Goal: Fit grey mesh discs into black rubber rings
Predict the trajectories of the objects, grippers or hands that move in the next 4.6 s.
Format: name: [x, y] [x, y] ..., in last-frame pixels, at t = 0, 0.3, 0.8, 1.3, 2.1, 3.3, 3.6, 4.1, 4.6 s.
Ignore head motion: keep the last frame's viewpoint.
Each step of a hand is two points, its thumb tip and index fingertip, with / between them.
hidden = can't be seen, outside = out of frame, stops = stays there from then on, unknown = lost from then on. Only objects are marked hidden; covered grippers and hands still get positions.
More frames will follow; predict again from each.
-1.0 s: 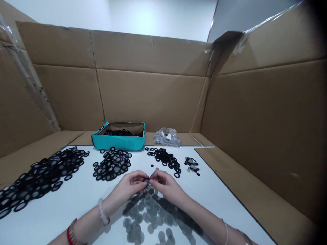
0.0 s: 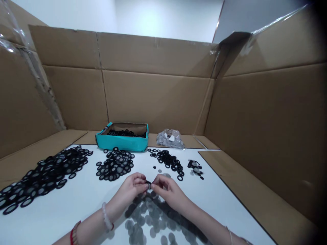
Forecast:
left hand: [152, 186]/[147, 181] [152, 185]/[147, 183] [148, 189]/[153, 186] [151, 184]/[149, 179] [150, 180]/[150, 182] [151, 183]/[152, 183] [151, 185]/[152, 192] [150, 187]/[152, 189] [153, 183]/[152, 186]
right hand: [151, 185]/[155, 191] [150, 186]/[152, 190] [151, 193]/[154, 193] [151, 187]/[155, 191] [152, 184]/[158, 190] [152, 187]/[158, 195] [153, 188]/[155, 194] [152, 190]/[157, 193] [153, 187]/[157, 191]

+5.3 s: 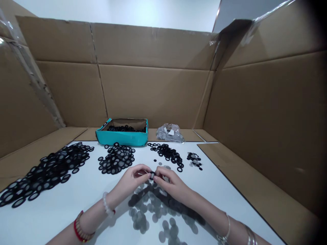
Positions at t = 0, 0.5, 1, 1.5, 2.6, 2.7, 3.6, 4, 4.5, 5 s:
black rubber ring: [152, 175] [153, 178] [152, 179] [122, 148] hidden hidden hidden hidden hidden hidden
black rubber ring: hidden hidden hidden hidden [155, 162] [155, 165] [155, 169] stops
left hand: [153, 174]/[153, 175] [152, 178]/[153, 182] [153, 179]/[154, 184] [123, 151]/[123, 148] [156, 161]/[157, 165] [157, 164]/[158, 167] [158, 168]/[155, 172] [155, 169]/[156, 174] [158, 167]/[155, 174] [157, 167]/[155, 172]
right hand: [154, 176]/[161, 183] [152, 179]/[161, 187] [152, 181]/[159, 188] [154, 200]/[148, 193] [159, 168]/[160, 169] [158, 168]/[160, 168] [155, 172]/[162, 177] [157, 172]/[164, 180] stops

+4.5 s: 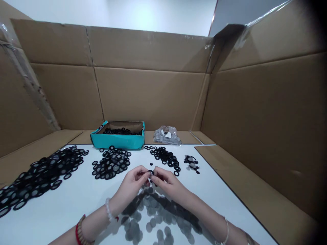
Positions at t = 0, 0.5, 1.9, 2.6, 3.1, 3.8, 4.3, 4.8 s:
black rubber ring: [151, 174] [151, 174] [152, 177] [150, 182] [150, 179] [150, 175] [151, 178] [151, 175]
left hand: [153, 172]/[150, 179] [152, 172]/[150, 178] [151, 178]/[152, 184] [151, 181]/[151, 184] [148, 177]/[149, 179] [149, 175]/[151, 172] [151, 177]/[154, 177] [151, 175]/[153, 173]

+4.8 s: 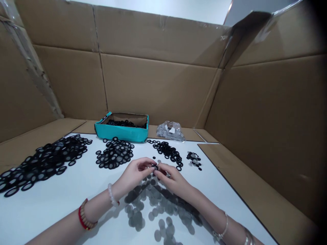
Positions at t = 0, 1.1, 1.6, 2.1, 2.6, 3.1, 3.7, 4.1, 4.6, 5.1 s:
left hand: [155, 168]/[157, 166] [153, 168]/[155, 172] [156, 166]/[157, 167] [155, 167]/[155, 171] [157, 171]/[157, 176] [156, 166]/[158, 164] [155, 166]/[157, 168] [155, 169]/[155, 172] [156, 168]/[155, 172] [156, 161]/[160, 166]
right hand: [155, 171]/[163, 178] [156, 172]/[165, 179] [155, 168]/[162, 176] [156, 169]/[162, 180] [158, 169]/[164, 177] [157, 168]/[160, 175] [158, 166]/[160, 174] [157, 170]/[163, 178] [159, 167]/[162, 175] [160, 164]/[160, 173]

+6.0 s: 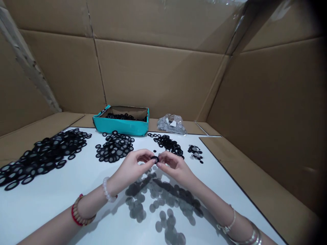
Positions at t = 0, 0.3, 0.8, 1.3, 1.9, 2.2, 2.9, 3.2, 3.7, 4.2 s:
left hand: [156, 160]/[157, 161] [156, 160]/[158, 162] [148, 159]/[157, 161] [155, 160]/[155, 153] [154, 162]/[157, 158] [154, 162]/[155, 158] [157, 161]/[153, 155] [157, 165]/[154, 161] [157, 164]/[151, 161] [156, 165]/[152, 163]
right hand: [158, 162]/[158, 162] [158, 162]/[157, 164] [160, 158]/[159, 165] [157, 163]/[160, 167] [157, 164]/[160, 169] [156, 166]/[162, 172] [157, 163]/[163, 169] [155, 166]/[162, 172] [155, 164]/[159, 168] [155, 168]/[160, 171]

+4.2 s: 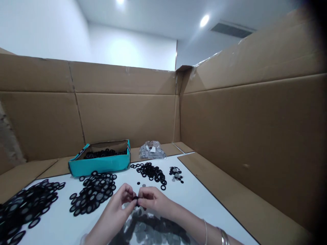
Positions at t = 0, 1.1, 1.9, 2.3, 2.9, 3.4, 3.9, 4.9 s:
black rubber ring: [136, 200] [137, 191] [135, 199] [136, 203] [103, 183] hidden hidden hidden
grey mesh disc: hidden [137, 191] [135, 199] [136, 204] hidden hidden hidden hidden
black rubber ring: hidden hidden hidden hidden hidden hidden [159, 174] [132, 199]
left hand: [138, 199]/[134, 199] [137, 194]/[136, 190] [136, 198]/[135, 191] [137, 203]/[136, 198] [106, 183]/[105, 186] [151, 179]/[152, 177] [163, 179]/[164, 176] [134, 199]/[135, 201]
right hand: [137, 203]/[143, 206] [143, 186]/[140, 198] [137, 202]/[143, 207] [138, 204]/[144, 208] outside/[128, 226] [138, 228]/[133, 229] [139, 228]/[139, 228] [136, 197]/[139, 199]

